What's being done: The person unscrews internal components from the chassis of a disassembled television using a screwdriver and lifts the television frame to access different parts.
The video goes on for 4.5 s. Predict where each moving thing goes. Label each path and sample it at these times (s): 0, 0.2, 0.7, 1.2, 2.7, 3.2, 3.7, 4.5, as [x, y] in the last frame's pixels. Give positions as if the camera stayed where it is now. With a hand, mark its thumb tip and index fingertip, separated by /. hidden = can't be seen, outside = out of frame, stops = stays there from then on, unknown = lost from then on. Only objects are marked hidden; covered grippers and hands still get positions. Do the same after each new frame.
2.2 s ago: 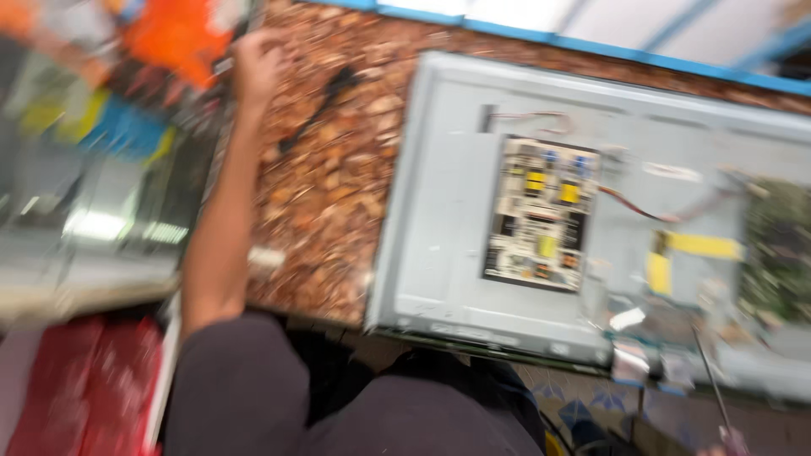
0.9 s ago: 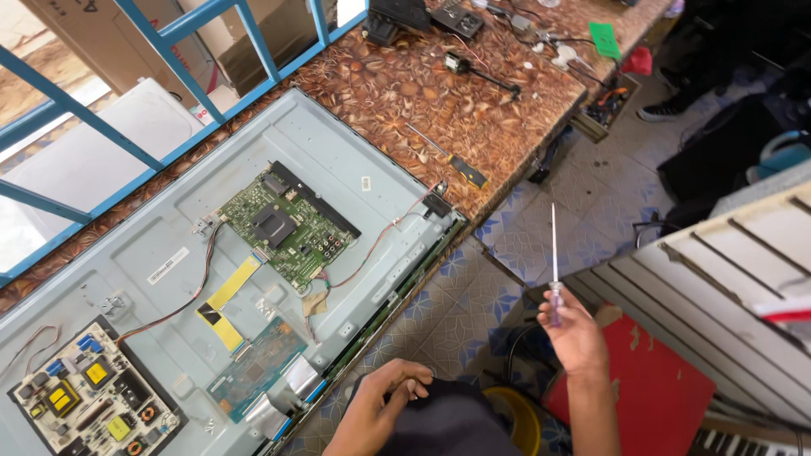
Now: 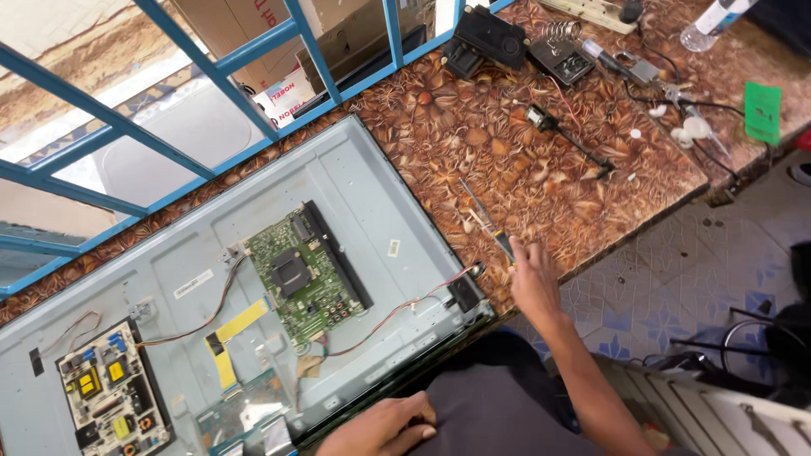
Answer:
open television chassis with circuit boards: [222, 323] [222, 323] [222, 323] [222, 323] [222, 323] [250, 343] [247, 344] [262, 373]
purple-handled screwdriver: [497, 232] [518, 214] [555, 183] [554, 182] [569, 192] hidden hidden hidden
yellow and black screwdriver: [499, 237] [524, 217] [548, 195] stops
left hand: [434, 434]/[432, 437] [494, 388]/[486, 399] [560, 364]/[547, 370] [544, 374]/[537, 376] [450, 390]/[449, 376] [466, 393]/[455, 380] [453, 399]/[461, 389] [458, 423]/[468, 417]
right hand: [522, 278]/[514, 247] [540, 249]/[536, 225] [573, 218]/[564, 200] [561, 205]/[562, 188] [448, 202]/[442, 209] [389, 144]/[356, 124] [372, 149]/[358, 145] [383, 171]/[372, 159]

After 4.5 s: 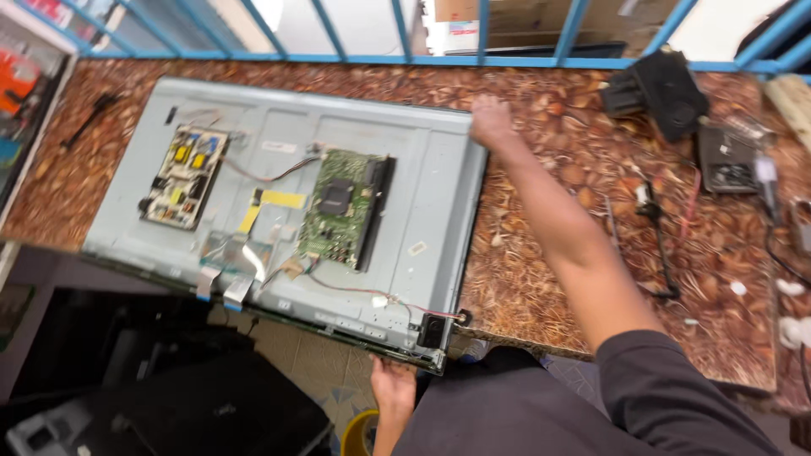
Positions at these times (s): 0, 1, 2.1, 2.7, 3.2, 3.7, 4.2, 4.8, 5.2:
open television chassis with circuit boards: [279, 209] [275, 245] [222, 274] [232, 274] [211, 272] [209, 273] [212, 279] [206, 282] [222, 282]
left hand: [375, 361]/[385, 363] [328, 434]/[338, 428] outside outside outside outside outside outside outside
right hand: [473, 128]/[473, 113] [498, 209]/[495, 205] [436, 297]/[432, 306] [333, 206]/[338, 218] [384, 289]/[420, 316] [405, 306]/[416, 328] [401, 316]/[406, 326] [399, 339]/[410, 361] [412, 377]/[422, 387]

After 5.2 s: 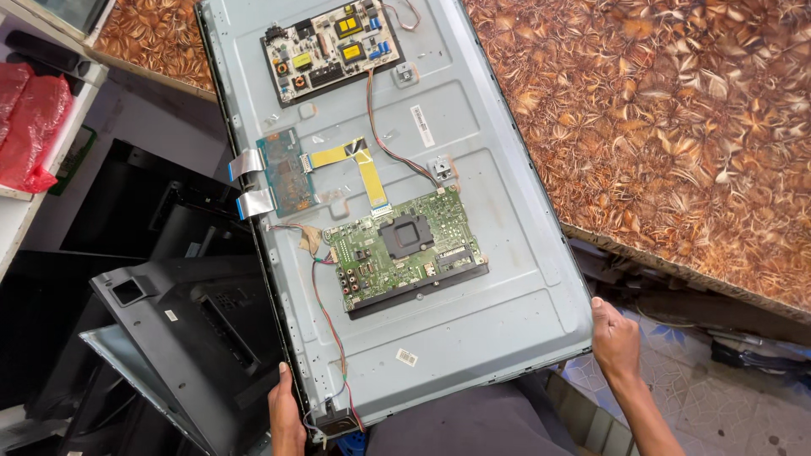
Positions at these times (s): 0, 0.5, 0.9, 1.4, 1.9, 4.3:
open television chassis with circuit boards: [376, 174] [380, 178] [375, 179] [355, 169] [381, 187] [472, 181]
left hand: [285, 372]/[309, 374] [284, 371]/[306, 377] [275, 364]/[294, 364] [239, 343]/[256, 358] [225, 332]/[245, 338] [258, 176]/[261, 195]
right hand: [600, 310]/[596, 323] [599, 319]/[591, 342] [588, 317]/[594, 352] [549, 343]/[546, 341] [533, 412]/[531, 405] [380, 443]/outside

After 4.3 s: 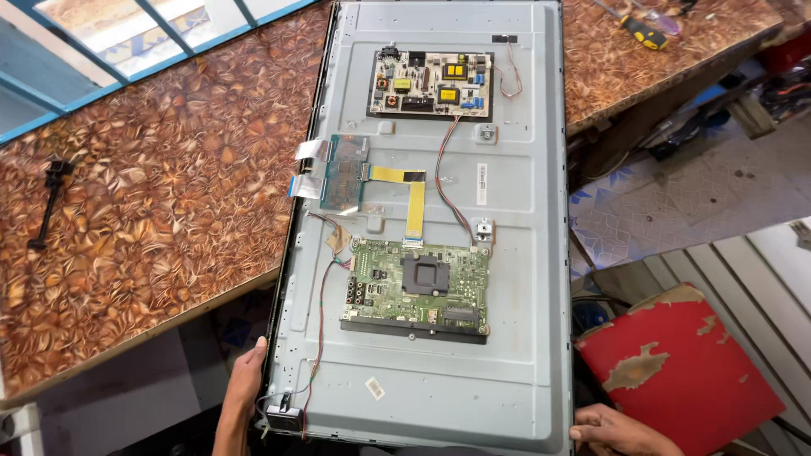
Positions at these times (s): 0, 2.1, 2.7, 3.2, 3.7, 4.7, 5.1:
open television chassis with circuit boards: [424, 193] [400, 165] [382, 146] [372, 139] [362, 131] [340, 110] [339, 108]
left hand: [266, 347]/[281, 360] [201, 225]/[209, 232] [186, 180]/[183, 191] [180, 141]/[176, 159] [180, 108]/[172, 125] [84, 85]/[92, 105] [141, 169]/[142, 157]
right hand: [568, 437]/[588, 449] [416, 428]/[421, 426] [330, 401]/[326, 411] [292, 380]/[288, 386] [259, 350]/[254, 364] [243, 316]/[244, 340] [245, 311]/[250, 339]

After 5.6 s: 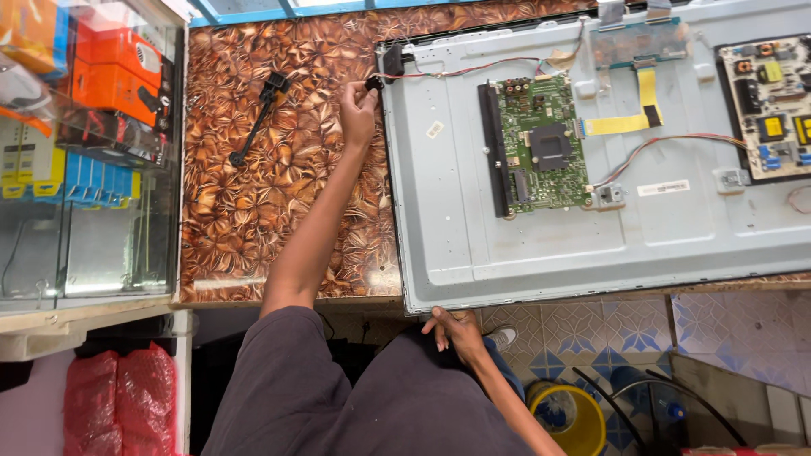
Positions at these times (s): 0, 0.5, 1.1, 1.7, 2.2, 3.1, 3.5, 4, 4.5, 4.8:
left hand: [377, 90]/[376, 89] [382, 73]/[372, 69] [389, 103]/[392, 88] [407, 241]/[404, 226] [433, 314]/[428, 299] [590, 329]/[588, 315] [786, 342]/[783, 334] outside outside outside
right hand: [434, 314]/[428, 341] [429, 309]/[419, 320] [453, 316]/[436, 315] outside outside outside outside outside outside outside

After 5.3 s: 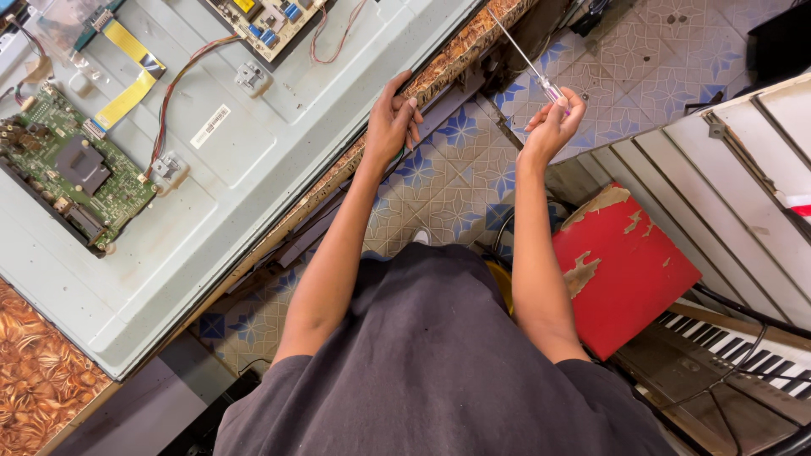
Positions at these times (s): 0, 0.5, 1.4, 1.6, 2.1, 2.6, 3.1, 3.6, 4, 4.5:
purple-handled screwdriver: [537, 73] [537, 65] [335, 265] [295, 300] [240, 365] [223, 381] [206, 399] [191, 406] [185, 410] [173, 418]
left hand: [415, 106]/[412, 79] [414, 105]/[413, 77] [236, 286]/[255, 279] [177, 340]/[195, 333] [81, 401]/[97, 392] [86, 398]/[94, 392] [123, 389]/[153, 370] [111, 389]/[142, 365] [111, 391]/[140, 365] [119, 390]/[144, 363]
right hand: [569, 106]/[563, 94] [574, 96]/[572, 85] [369, 261]/[360, 259] [322, 296]/[315, 290] [268, 365]/[264, 366] [244, 391]/[246, 389] [222, 426]/[225, 418] [204, 443]/[209, 434] [197, 446]/[203, 437] [179, 453]/[194, 438]

